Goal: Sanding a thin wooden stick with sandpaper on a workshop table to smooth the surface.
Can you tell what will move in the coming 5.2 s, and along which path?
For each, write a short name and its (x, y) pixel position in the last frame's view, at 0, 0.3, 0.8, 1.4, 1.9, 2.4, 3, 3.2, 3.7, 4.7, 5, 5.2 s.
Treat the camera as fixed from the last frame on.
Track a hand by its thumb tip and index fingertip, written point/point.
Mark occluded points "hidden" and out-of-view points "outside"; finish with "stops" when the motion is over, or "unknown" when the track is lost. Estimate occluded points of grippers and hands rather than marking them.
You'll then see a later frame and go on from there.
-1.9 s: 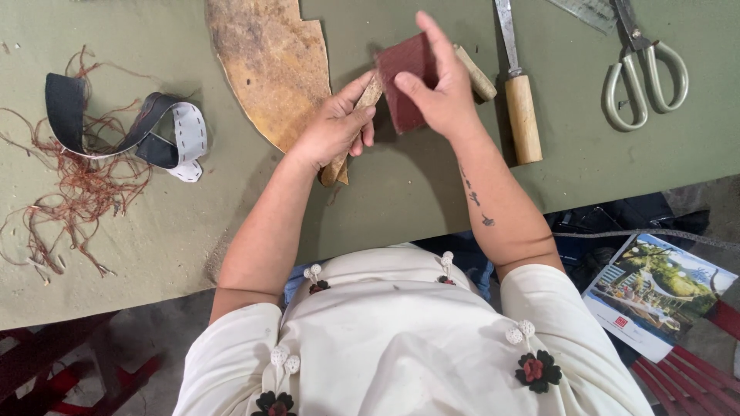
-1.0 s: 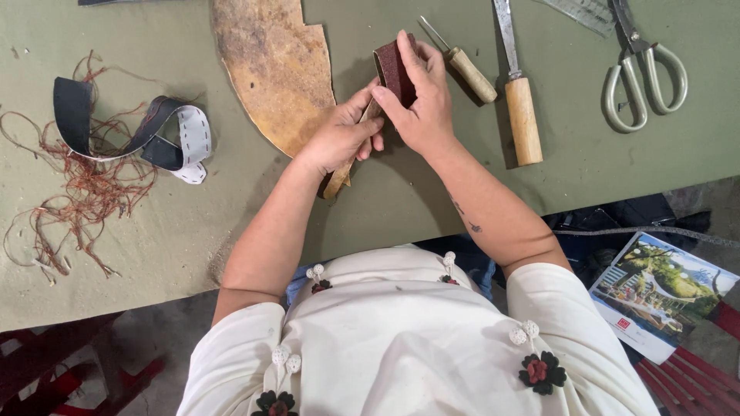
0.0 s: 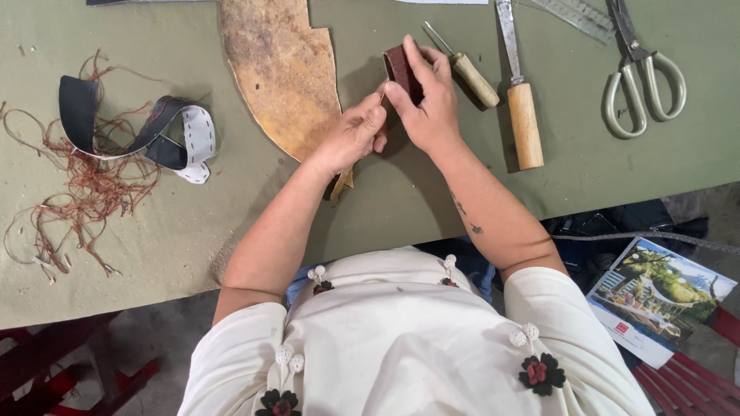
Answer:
folded dark red sandpaper: (401, 79) (395, 82) (403, 76) (381, 92) (403, 76) (396, 82) (389, 86) (394, 83) (382, 89) (400, 79) (400, 78) (384, 90)
left hand: (378, 108)/(394, 84) (377, 109)/(392, 81) (386, 113)/(392, 78) (375, 112)/(387, 84) (391, 126)/(394, 74) (387, 122)/(396, 81) (382, 118)/(394, 91) (378, 116)/(386, 71) (375, 114)/(389, 95) (377, 115)/(391, 76) (376, 115)/(388, 73) (370, 110)/(385, 80)
right hand: (390, 85)/(407, 39) (381, 91)/(398, 42) (391, 85)/(410, 38) (370, 107)/(380, 55) (391, 86)/(409, 36) (385, 91)/(403, 40) (376, 102)/(391, 51) (382, 94)/(399, 43) (369, 109)/(385, 54) (386, 90)/(406, 40) (387, 88)/(404, 39) (367, 107)/(382, 54)

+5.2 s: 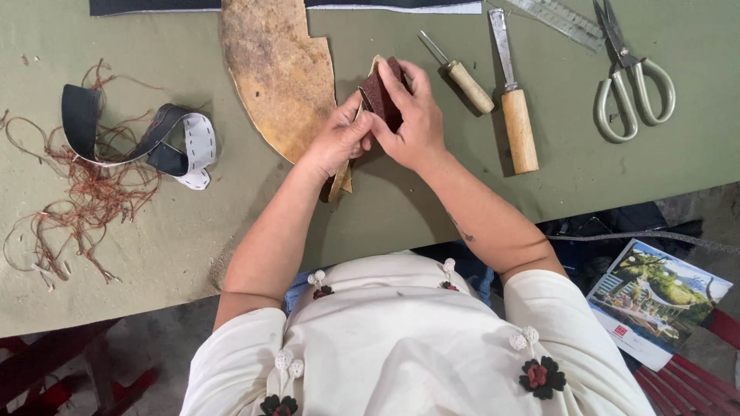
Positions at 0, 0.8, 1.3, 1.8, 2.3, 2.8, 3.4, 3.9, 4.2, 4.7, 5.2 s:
folded dark red sandpaper: (382, 97) (381, 97) (395, 85) (394, 88) (381, 98) (387, 91) (431, 70) (413, 76) (399, 83) (407, 79) (394, 85)
left hand: (368, 117)/(383, 88) (378, 125)/(387, 99) (389, 131)/(394, 83) (388, 134)/(397, 87) (389, 136)/(391, 125) (394, 138)/(395, 121) (370, 100)/(394, 103) (363, 98)/(363, 69) (373, 110)/(376, 74) (376, 121)/(386, 83) (376, 123)/(382, 87)
right hand: (365, 114)/(380, 63) (370, 112)/(382, 65) (383, 99)/(397, 51) (384, 99)/(397, 53) (369, 115)/(383, 65) (378, 108)/(389, 59) (421, 70)/(440, 28) (399, 93)/(417, 39) (382, 104)/(398, 53) (393, 87)/(411, 47) (375, 103)/(391, 60)

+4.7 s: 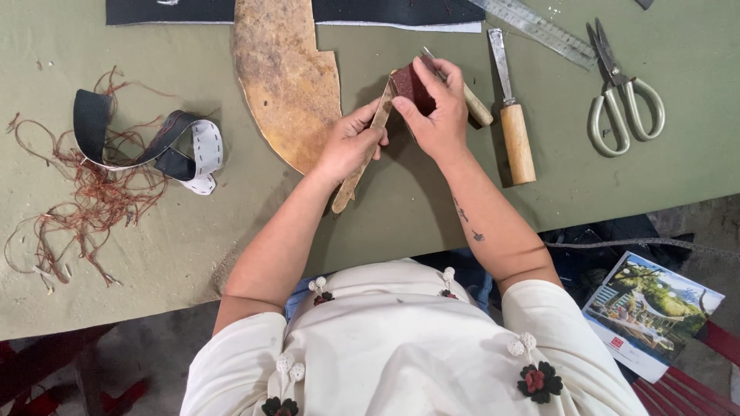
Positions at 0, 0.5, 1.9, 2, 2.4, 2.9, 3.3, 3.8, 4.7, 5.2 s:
folded dark red sandpaper: (412, 92) (399, 97) (407, 91) (389, 101) (393, 99) (403, 92) (403, 93) (408, 90) (394, 99) (441, 88)
left hand: (380, 131)/(391, 95) (380, 134)/(386, 99) (382, 131)/(390, 95) (374, 132)/(391, 110) (379, 128)/(391, 110) (383, 131)/(392, 95) (384, 130)/(392, 95) (384, 130)/(393, 95) (383, 132)/(388, 132) (362, 102)/(391, 104)
right hand: (398, 99)/(416, 63) (381, 114)/(397, 74) (395, 103)/(407, 66) (380, 117)/(388, 80) (381, 115)/(390, 78) (391, 107)/(401, 70) (391, 107)/(401, 69) (395, 101)/(409, 66) (383, 113)/(393, 77) (441, 76)/(452, 47)

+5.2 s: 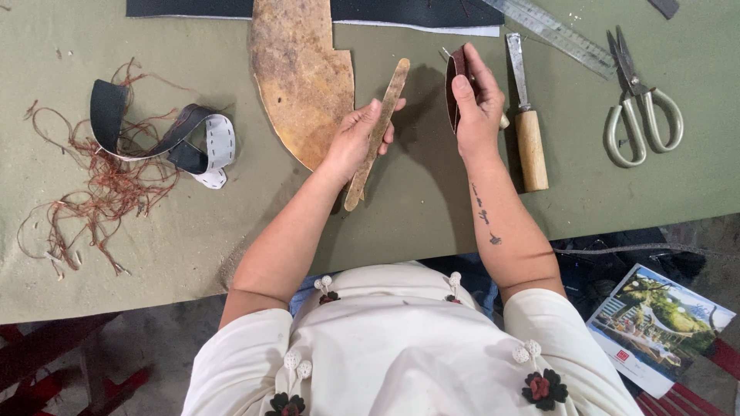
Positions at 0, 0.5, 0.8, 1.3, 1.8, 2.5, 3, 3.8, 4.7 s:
thin flat wooden stick: (377, 134) (372, 127) (371, 128) (368, 131) (379, 132) (380, 137) (380, 138) (386, 139) (402, 102)
folded dark red sandpaper: (457, 89) (459, 88) (446, 94) (437, 101) (412, 111) (415, 100) (442, 104) (415, 121) (416, 113)
left hand: (377, 101)/(405, 104) (385, 110)/(396, 96) (378, 106)/(378, 73) (382, 110)/(391, 81) (388, 115)/(398, 98) (394, 118)/(403, 128) (392, 123)/(403, 122) (398, 127)/(406, 130) (396, 130)/(409, 114)
right hand: (458, 77)/(469, 48) (488, 71)/(456, 50) (476, 75)/(438, 59) (455, 85)/(430, 64) (401, 119)/(410, 78) (402, 113)/(417, 71) (448, 92)/(445, 53) (414, 112)/(416, 95) (416, 106)/(430, 62)

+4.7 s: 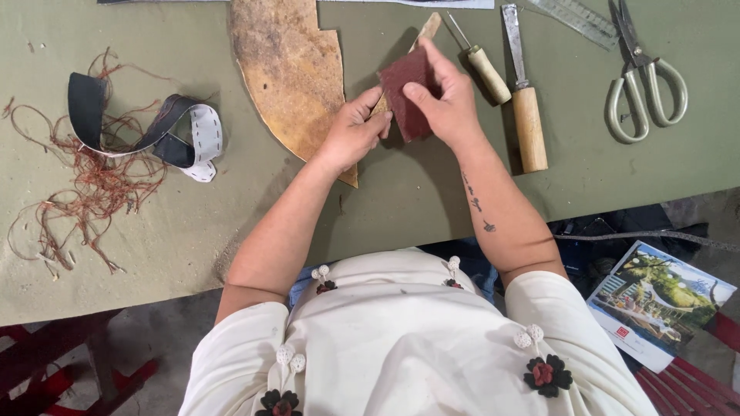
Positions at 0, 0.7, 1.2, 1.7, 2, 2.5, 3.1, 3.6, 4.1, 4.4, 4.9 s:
thin flat wooden stick: (393, 83) (391, 93) (385, 101) (384, 88) (386, 85) (387, 70) (382, 68) (386, 66) (387, 76) (389, 66) (388, 73)
folded dark red sandpaper: (408, 95) (419, 81) (412, 74) (397, 84) (398, 85) (392, 83) (399, 76) (386, 95) (400, 76) (395, 84) (422, 60)
left hand: (389, 113)/(402, 96) (393, 118)/(396, 81) (395, 115)/(401, 89) (383, 100)/(382, 115) (380, 98)/(384, 111) (371, 91)/(391, 87) (365, 81)/(388, 84) (366, 82)/(383, 84) (369, 85)/(389, 78) (369, 83)/(373, 108) (368, 80)/(386, 97)
right hand: (408, 87)/(421, 38) (418, 68)/(427, 36) (395, 98)/(417, 41) (380, 104)/(388, 67) (383, 103)/(388, 69) (378, 108)/(379, 72) (390, 98)/(397, 60) (369, 121)/(370, 86) (384, 96)/(392, 60) (379, 107)/(382, 75) (409, 74)/(421, 42)

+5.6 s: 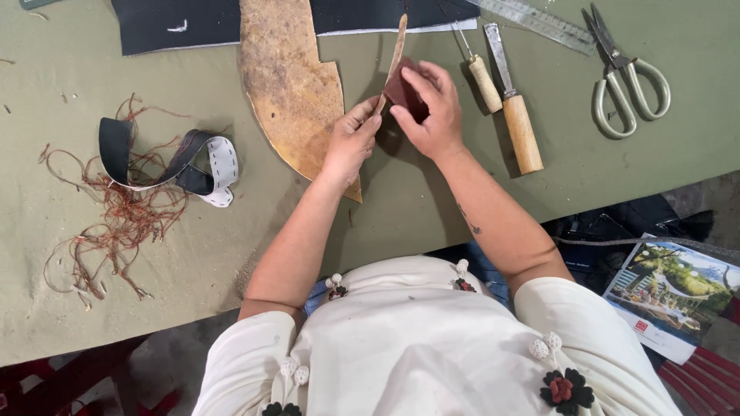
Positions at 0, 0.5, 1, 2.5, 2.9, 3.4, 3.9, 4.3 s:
thin flat wooden stick: (387, 84) (389, 85) (388, 82) (404, 71) stops
folded dark red sandpaper: (406, 90) (395, 98) (411, 83) (396, 98) (384, 118) (389, 103) stops
left hand: (379, 113)/(386, 96) (386, 129)/(383, 98) (384, 133)/(381, 97) (276, 262)/(248, 243) (274, 265)/(242, 244) (271, 269)/(244, 246) (272, 272)/(246, 249) (272, 254)/(253, 242)
right hand: (396, 107)/(405, 73) (385, 119)/(390, 83) (399, 103)/(411, 67) (390, 120)/(396, 87) (381, 144)/(381, 111) (385, 128)/(385, 93) (369, 146)/(382, 91) (363, 143)/(382, 93)

